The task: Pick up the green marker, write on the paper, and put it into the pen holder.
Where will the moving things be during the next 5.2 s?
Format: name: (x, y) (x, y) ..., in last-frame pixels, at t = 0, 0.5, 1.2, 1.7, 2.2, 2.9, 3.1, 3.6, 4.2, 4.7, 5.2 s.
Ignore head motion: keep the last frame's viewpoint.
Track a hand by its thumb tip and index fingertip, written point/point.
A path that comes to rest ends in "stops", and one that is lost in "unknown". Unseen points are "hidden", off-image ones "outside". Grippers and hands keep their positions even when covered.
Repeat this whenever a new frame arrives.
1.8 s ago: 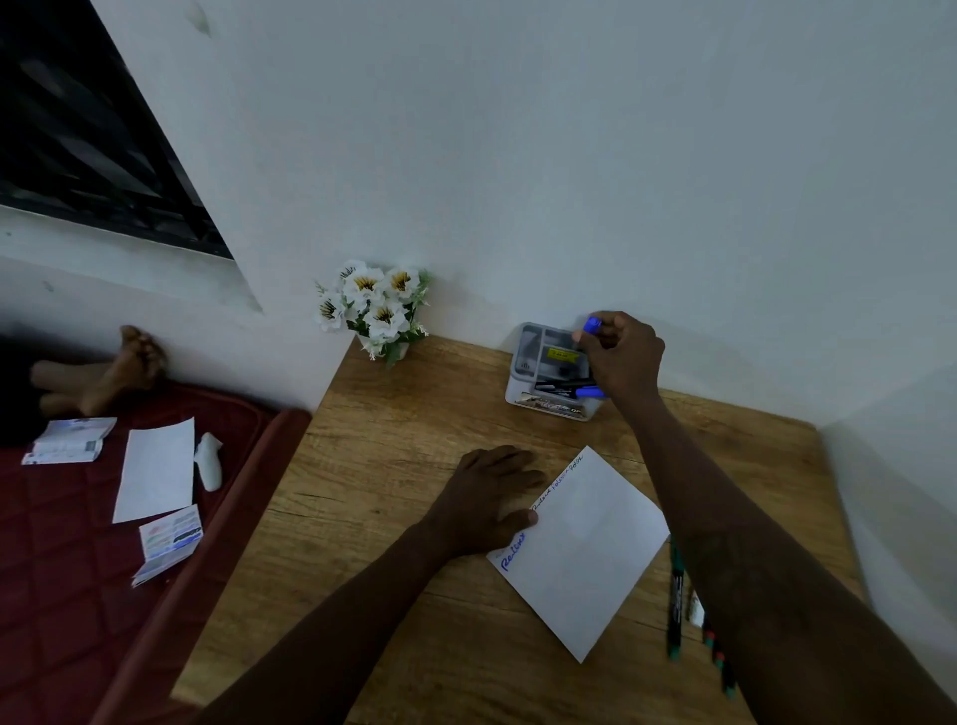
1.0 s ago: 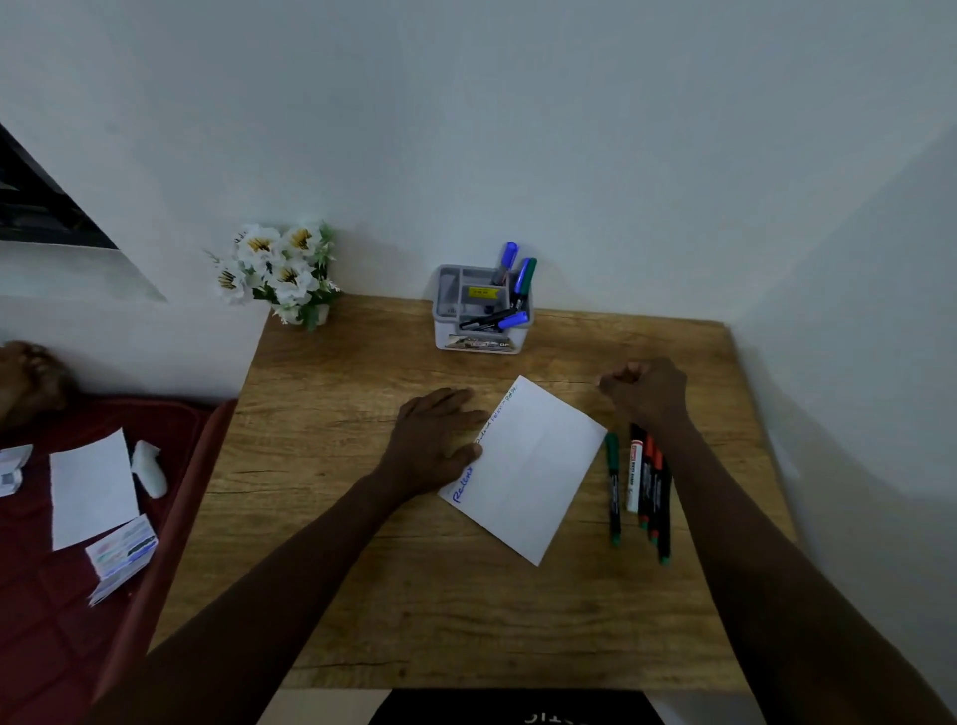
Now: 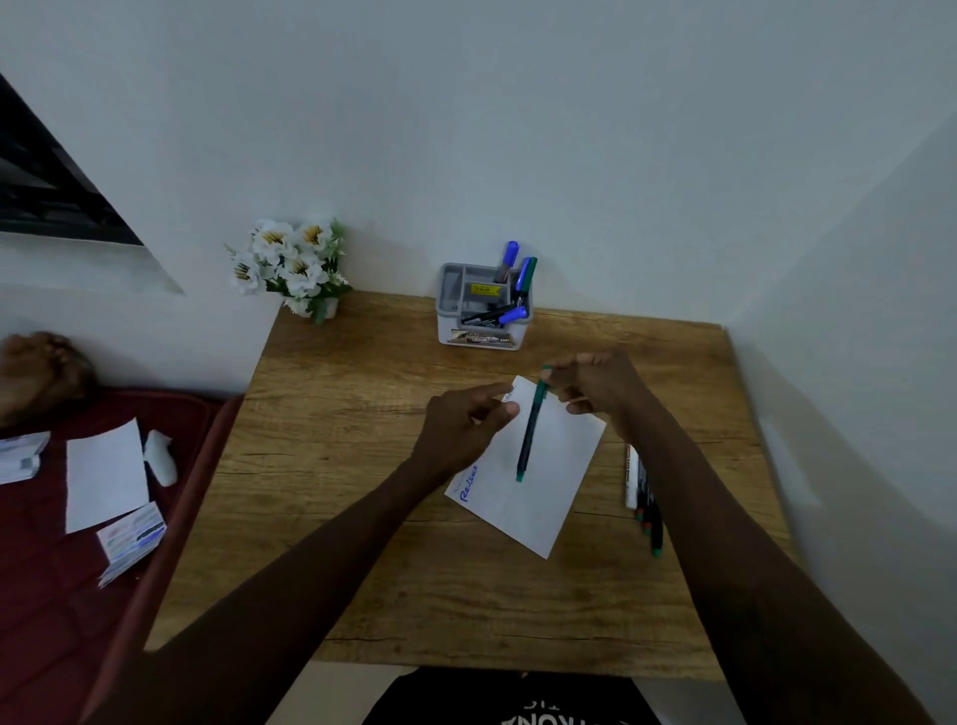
green marker with black barrel: (531, 429) (474, 404) (461, 398) (510, 392) (516, 416) (476, 405) (473, 405) (503, 411) (549, 416) (535, 432) (529, 437)
green marker cap: (540, 393) (437, 378) (419, 388) (543, 375) (549, 401) (457, 391) (440, 394) (469, 421) (451, 427) stops
left hand: (511, 402)/(511, 386) (443, 378)/(446, 380) (430, 386)/(433, 388) (454, 424)/(452, 412) (457, 452)/(453, 432) (456, 395)/(449, 387) (453, 399)/(446, 400) (474, 418)/(473, 432) (474, 444)/(444, 453) (478, 470)/(446, 454) (479, 469)/(446, 453)
right hand: (546, 377)/(547, 374) (495, 366)/(491, 397) (457, 400)/(467, 391) (485, 400)/(480, 411) (485, 423)/(482, 434) (475, 401)/(471, 432) (486, 395)/(483, 405) (490, 388)/(482, 421) (514, 427)/(509, 425) (498, 448)/(499, 449) (495, 449)/(498, 448)

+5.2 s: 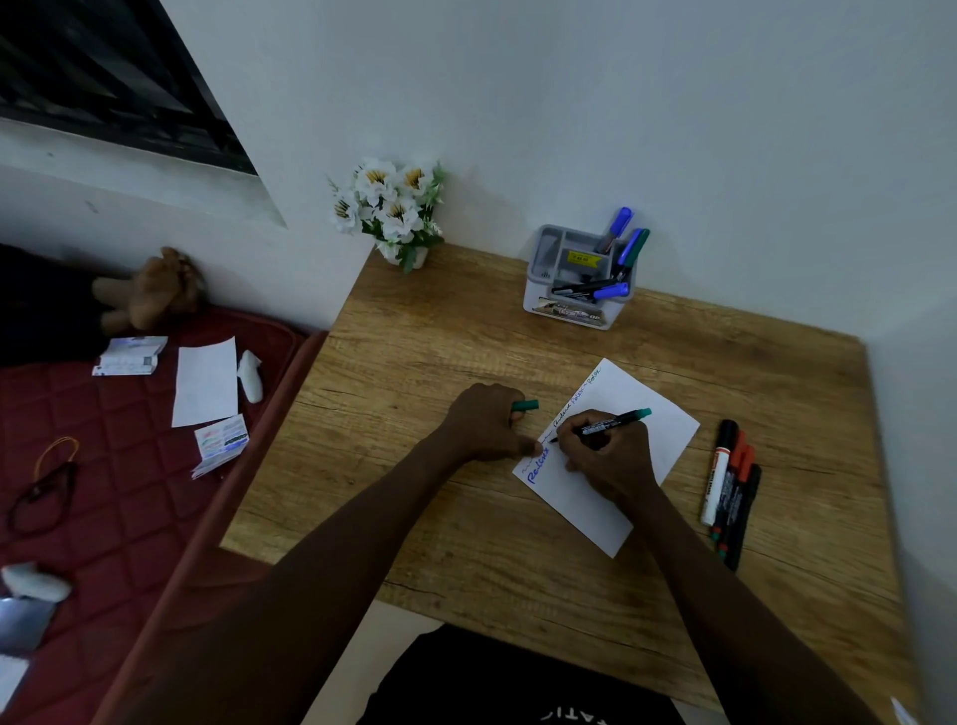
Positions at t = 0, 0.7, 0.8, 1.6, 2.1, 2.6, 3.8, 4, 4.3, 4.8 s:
green marker with black barrel: (604, 426) (611, 421) (609, 422) (611, 422) (614, 422) (618, 419) (627, 395) (624, 395) (625, 399) (600, 400)
left hand: (542, 448)/(511, 425) (543, 448)/(509, 425) (543, 448)/(509, 425) (541, 449)/(510, 424) (542, 447)/(510, 423) (543, 448)/(511, 424) (542, 410)/(547, 406) (541, 410)/(551, 392) (536, 409)/(545, 396) (548, 404)/(558, 395)
right hand: (564, 431)/(566, 430) (569, 424)/(569, 429) (569, 426)/(568, 428) (570, 424)/(571, 427) (571, 424)/(575, 422) (576, 417)/(578, 423) (606, 386)/(585, 393) (600, 387)/(593, 391) (598, 395)/(600, 398) (571, 400)/(570, 401)

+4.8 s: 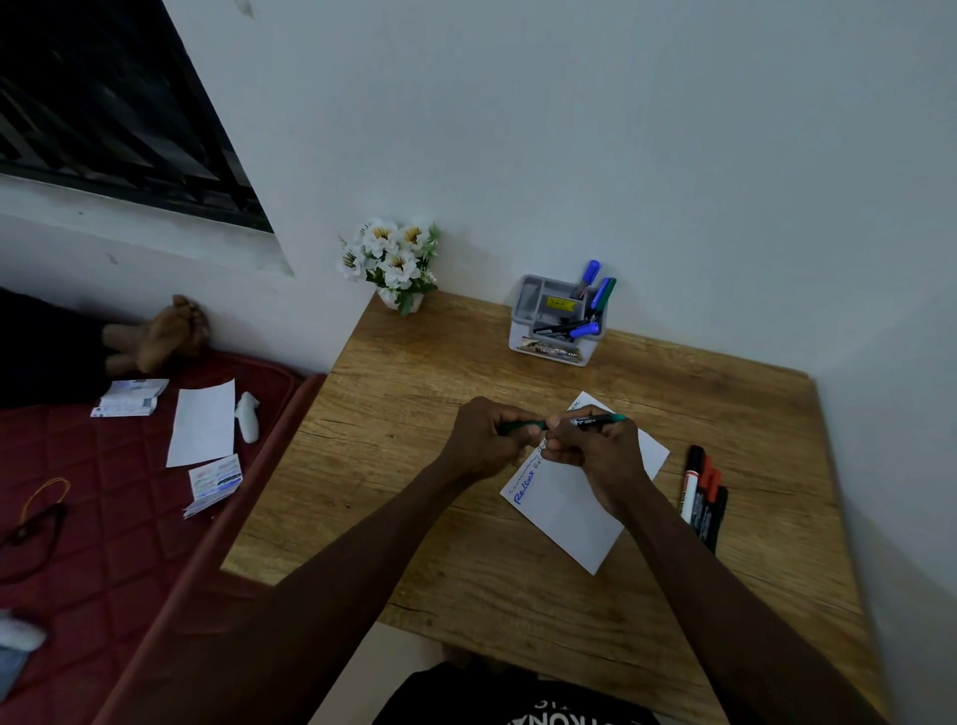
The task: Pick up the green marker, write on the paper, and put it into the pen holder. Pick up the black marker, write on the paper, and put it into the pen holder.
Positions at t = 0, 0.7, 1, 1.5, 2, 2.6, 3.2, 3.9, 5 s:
green marker with black barrel: (577, 423) (561, 422) (584, 336) (580, 266) (585, 262) (581, 282) (588, 288) stops
green marker cap: (523, 426) (532, 391) (602, 305) (600, 248) (606, 245) (587, 277) (597, 283) stops
black marker with white barrel: (689, 490) (689, 490) (689, 490) (689, 490) (689, 490) (689, 490) (689, 490) (699, 488) (604, 381)
black marker cap: (694, 459) (694, 459) (694, 459) (694, 459) (694, 459) (694, 459) (694, 459) hidden (546, 398)
left hand: (531, 427)/(540, 419) (540, 410)/(545, 367) (545, 409)/(542, 394) (548, 451)/(554, 429) (548, 452)/(554, 429) (549, 452)/(554, 428) (555, 451)/(559, 427) (555, 453)/(560, 426) (561, 392)/(566, 396)
right hand: (551, 423)/(551, 424) (555, 418)/(549, 408) (581, 336)/(592, 318) (589, 265)/(607, 229) (596, 259)/(616, 224) (599, 285)/(601, 258) (678, 383)/(682, 391) (661, 461)/(699, 453) (600, 364)/(579, 405)

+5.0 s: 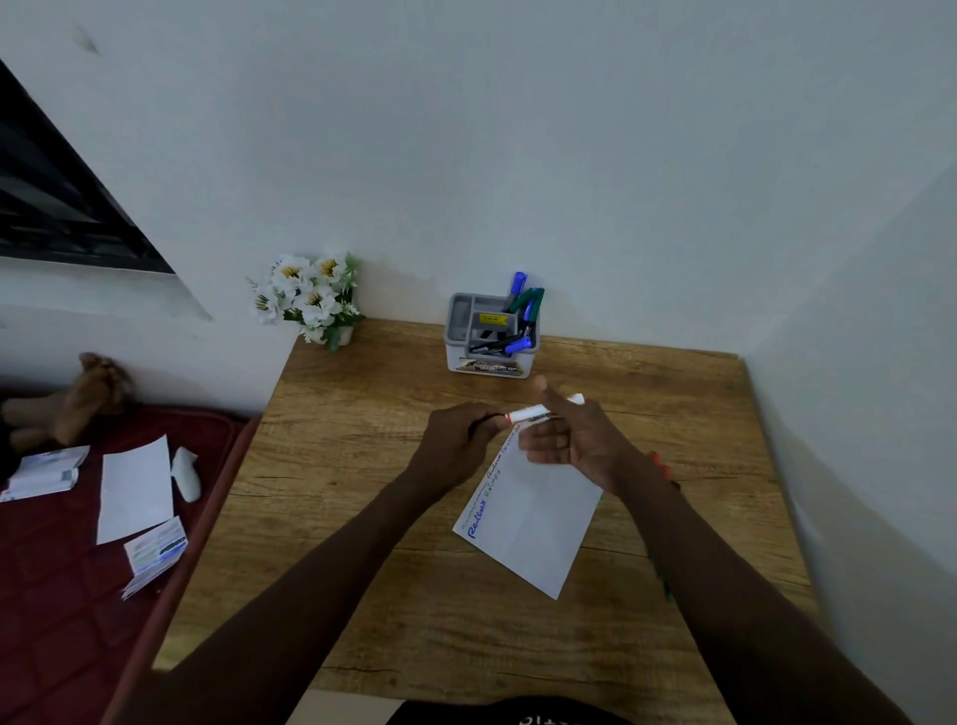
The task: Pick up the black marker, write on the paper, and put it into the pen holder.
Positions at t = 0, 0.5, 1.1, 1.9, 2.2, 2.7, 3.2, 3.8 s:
black marker with white barrel: (531, 413) (556, 405) (593, 402) (532, 435) (530, 431) stops
black marker cap: (487, 423) (520, 429) (462, 440) (465, 456) stops
left hand: (501, 415)/(507, 418) (525, 413)/(520, 448) (485, 439)/(463, 461) (486, 464)/(464, 466) stops
right hand: (534, 384)/(521, 426) (526, 412)/(522, 440) (549, 414)/(558, 428) (514, 444)/(513, 444) (510, 450)/(514, 453) (511, 453)/(514, 454) (514, 447)/(515, 448) (514, 443)/(517, 446)

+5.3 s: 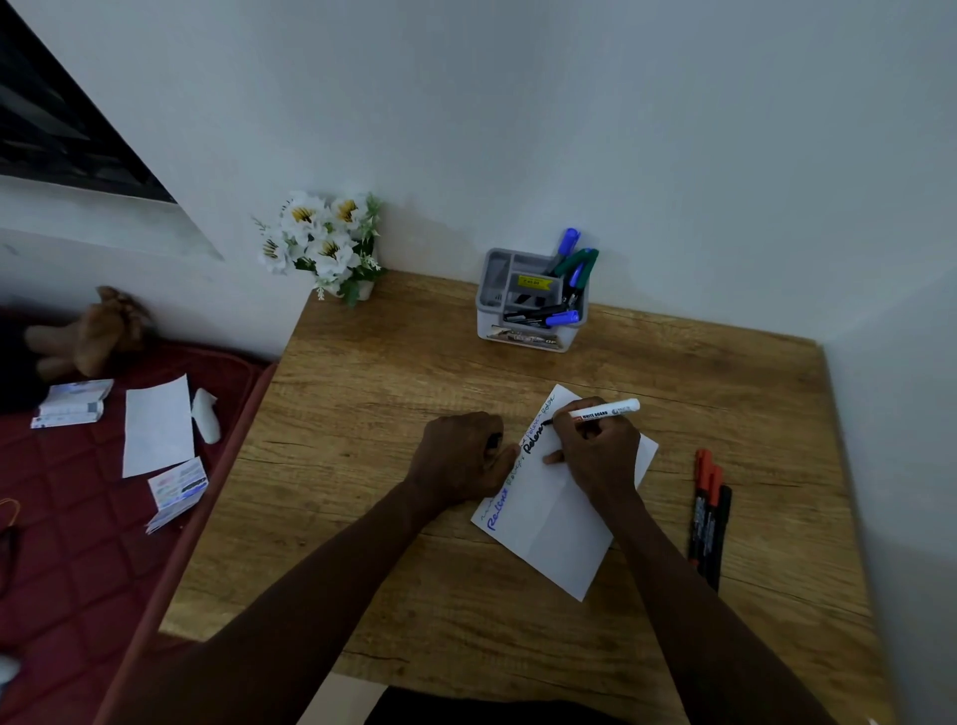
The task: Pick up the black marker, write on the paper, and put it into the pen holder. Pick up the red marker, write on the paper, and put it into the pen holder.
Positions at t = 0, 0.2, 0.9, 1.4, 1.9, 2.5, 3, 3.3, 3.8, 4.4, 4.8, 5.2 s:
black marker with white barrel: (595, 413) (595, 410) (580, 405) (554, 411) (563, 415) (568, 412) (552, 349) (551, 288) (559, 248) (553, 264) stops
black marker cap: (493, 441) (493, 440) (498, 410) (504, 412) (527, 394) (556, 372) (581, 311) (595, 259) (582, 224) (561, 256) stops
red marker with black barrel: (700, 505) (700, 505) (700, 505) (700, 505) (700, 505) (700, 505) (700, 505) (700, 505) (700, 505) (700, 505) (700, 505) (763, 577)
left hand: (515, 447)/(491, 450) (516, 447)/(492, 450) (530, 416)/(530, 414) (529, 419)/(537, 410) (542, 386)/(549, 397) (555, 334)/(554, 341) (537, 431)/(530, 409) (538, 441)/(536, 410) (538, 440)/(537, 410) (537, 443)/(540, 414) (550, 439)/(551, 419) (553, 429)/(552, 422)
right hand: (561, 412)/(563, 418) (561, 412)/(563, 420) (588, 395)/(564, 402) (562, 409)/(557, 412) (568, 407)/(564, 423) (559, 395)/(551, 400) (556, 335)/(584, 287) (595, 260)/(606, 239) (580, 227)/(590, 209) (626, 266)/(627, 261) (658, 389)/(668, 392) (682, 460)/(721, 473)

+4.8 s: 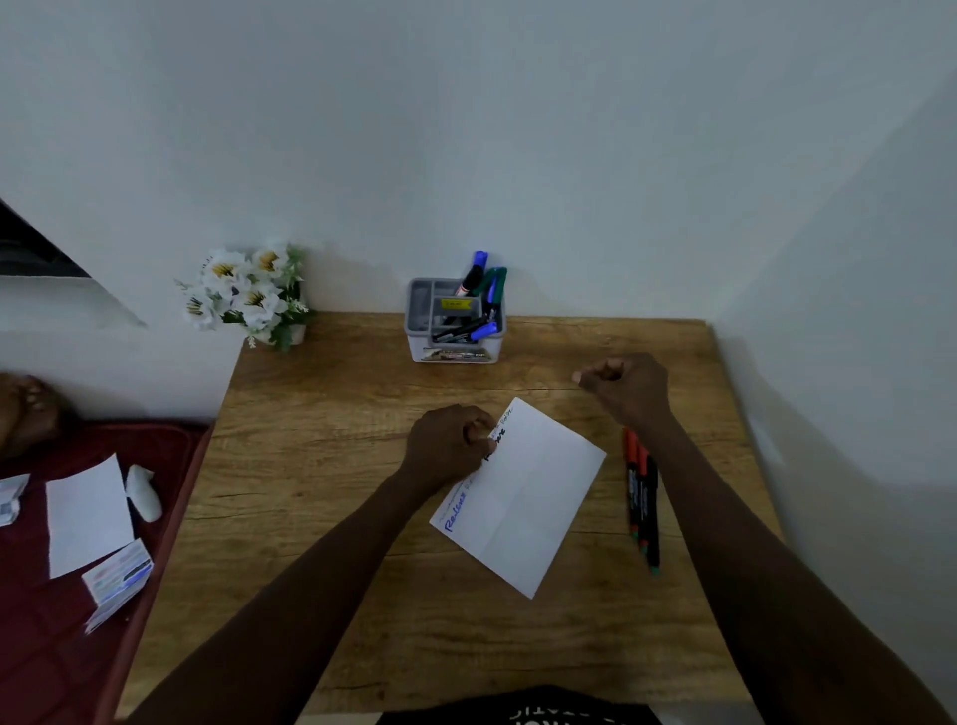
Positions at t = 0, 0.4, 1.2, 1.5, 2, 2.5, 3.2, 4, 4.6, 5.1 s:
red marker with black barrel: (632, 486) (651, 502) (554, 459) (511, 467) (530, 463) (531, 455) (503, 419) (599, 386) (542, 391) (539, 395)
red marker cap: (631, 445) (633, 455) (513, 421) (468, 444) (496, 448) (499, 442) (487, 434) (455, 415) (460, 436) (460, 438)
left hand: (492, 443)/(490, 424) (492, 432)/(491, 427) (500, 439)/(504, 404) (466, 441)/(473, 437) (486, 439)/(482, 468) (498, 429)/(478, 460) (494, 431)/(494, 427) (472, 411)/(475, 418) (486, 435)/(471, 434) (486, 435)/(470, 435)
right hand: (576, 380)/(585, 381) (608, 438)/(643, 443) (519, 426)/(519, 434) (503, 410)/(519, 443) (503, 422)/(498, 470) (511, 423)/(499, 467) (498, 417)/(495, 433) (565, 369)/(553, 394) (517, 408)/(515, 412) (516, 414)/(513, 417)

